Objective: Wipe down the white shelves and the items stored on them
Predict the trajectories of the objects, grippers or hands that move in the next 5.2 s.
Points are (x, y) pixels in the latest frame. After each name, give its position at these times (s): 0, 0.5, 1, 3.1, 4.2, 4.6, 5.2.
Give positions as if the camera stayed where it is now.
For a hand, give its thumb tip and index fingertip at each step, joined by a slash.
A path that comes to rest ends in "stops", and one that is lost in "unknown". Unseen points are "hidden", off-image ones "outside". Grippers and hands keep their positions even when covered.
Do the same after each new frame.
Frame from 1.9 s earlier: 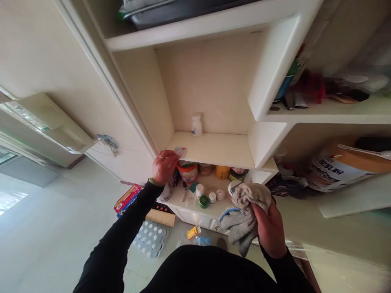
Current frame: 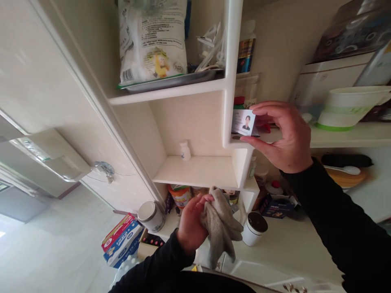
grey cleaning cloth: (219, 224) (214, 225) (206, 214) (206, 201) (201, 240) (200, 217) (191, 211)
small photo ID card: (243, 122) (233, 129) hidden hidden hidden hidden hidden
small white plastic bottle: (185, 151) (185, 151) (185, 151) (180, 218) (175, 228) (180, 217) (186, 217)
left hand: (205, 195)/(209, 200) (202, 195)/(206, 202) (191, 191)/(197, 192) (171, 211)/(196, 214) (179, 223)/(184, 207) (181, 219)/(179, 199) (198, 224)/(194, 214)
right hand: (241, 135)/(250, 110) (234, 136)/(230, 122) (220, 206)/(220, 181) (209, 183)/(199, 187) (194, 206)/(188, 213) (200, 211)/(197, 205) (193, 205)/(191, 195)

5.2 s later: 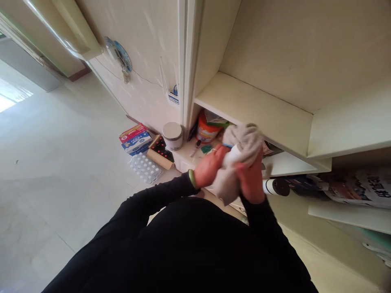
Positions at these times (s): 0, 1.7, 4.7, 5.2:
grey cleaning cloth: (241, 153) (265, 141) (263, 153) (221, 193)
small white plastic bottle: (232, 156) (257, 153) (247, 166) (223, 160)
left hand: (235, 166)/(230, 154) (242, 174)/(240, 154) (245, 173)/(250, 156) (228, 173)/(220, 140)
right hand: (254, 149)/(244, 136) (275, 149)/(264, 137) (271, 150)/(251, 141) (230, 168)/(221, 162)

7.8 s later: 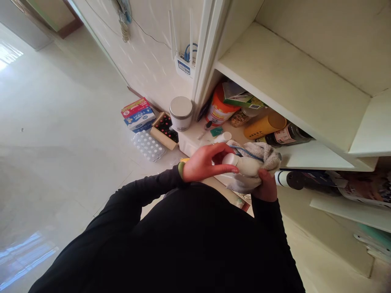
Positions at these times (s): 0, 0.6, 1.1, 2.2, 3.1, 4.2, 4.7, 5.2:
grey cleaning cloth: (257, 160) (240, 178) (237, 175) (382, 100) (280, 34) (295, 109) (249, 76) (245, 91)
small white plastic bottle: (241, 165) (239, 158) (233, 156) (209, 121) (180, 119) (217, 104) (216, 107) (211, 99)
left hand: (242, 175)/(233, 157) (232, 168)/(245, 148) (233, 163)/(237, 142) (212, 120)/(213, 114) (183, 123)/(186, 121) (222, 111)/(222, 94) (220, 115)/(219, 103) (217, 111)/(222, 85)
right hand: (257, 166)/(252, 151) (256, 157)/(245, 152) (252, 154)/(239, 150) (379, 95)/(369, 87) (230, 54)/(254, 39) (279, 84)/(292, 69) (238, 50)/(244, 36) (238, 69)/(229, 64)

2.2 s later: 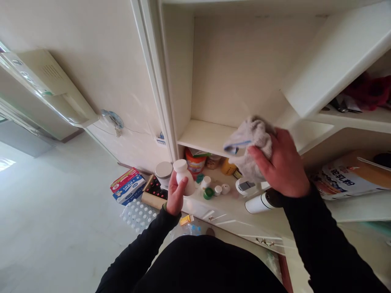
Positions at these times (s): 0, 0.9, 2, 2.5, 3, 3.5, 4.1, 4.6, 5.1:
grey cleaning cloth: (252, 146) (208, 123) (237, 152) (203, 141) (203, 151) (244, 151) (209, 144) (199, 150) (200, 152)
small white plastic bottle: (185, 177) (166, 180) (190, 162) (190, 164) (185, 160) (187, 166) (190, 165) (177, 161) (166, 174)
left hand: (185, 176)/(187, 171) (168, 183)/(171, 180) (195, 165)/(191, 155) (195, 168)/(191, 161) (191, 167)/(188, 152) (195, 173)/(191, 156) (195, 172)/(192, 161) (188, 169)/(182, 156) (175, 182)/(170, 166)
right hand: (244, 147)/(248, 141) (187, 136)/(198, 126) (220, 143)/(223, 133) (191, 132)/(192, 126) (194, 142)/(188, 141) (245, 124)/(243, 122) (192, 136)/(196, 126) (191, 147)/(180, 145) (186, 139)/(183, 139)

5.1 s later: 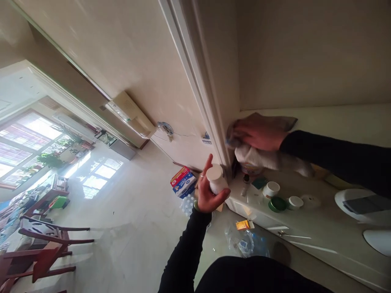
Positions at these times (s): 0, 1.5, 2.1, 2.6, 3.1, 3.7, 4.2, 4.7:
grey cleaning cloth: (260, 150) (259, 149) (259, 149) (260, 138) (322, 140) (260, 142) (310, 146) (358, 154)
small white plastic bottle: (217, 180) (222, 131) (223, 131) (220, 136) (221, 128) (223, 128) (227, 124) (249, 120)
left hand: (230, 190)/(221, 170) (240, 138)/(221, 120) (244, 137)/(223, 115) (236, 135)/(222, 126) (235, 130)/(220, 116) (247, 133)/(229, 116) (244, 127)/(225, 109) (260, 123)/(243, 115)
right hand: (238, 136)/(233, 136) (236, 128)/(233, 133) (238, 134)/(237, 135) (240, 116)/(239, 117) (312, 111)/(305, 108) (246, 128)/(262, 111) (286, 136)/(285, 118) (330, 145)/(348, 120)

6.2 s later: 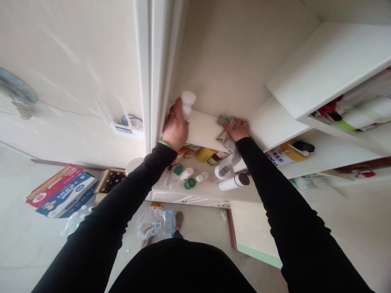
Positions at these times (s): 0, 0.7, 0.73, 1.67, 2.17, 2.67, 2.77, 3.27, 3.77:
grey cleaning cloth: hidden (229, 136) (229, 135) (231, 144) (215, 141) (219, 132) (211, 134) (227, 145) (199, 136)
left hand: (190, 122)/(179, 98) (195, 124)/(180, 95) (196, 124)/(180, 95) (195, 117)/(180, 95) (195, 116)/(182, 95) (186, 119)/(180, 96) (186, 120)/(179, 95) (188, 118)/(179, 96) (180, 126)/(183, 106)

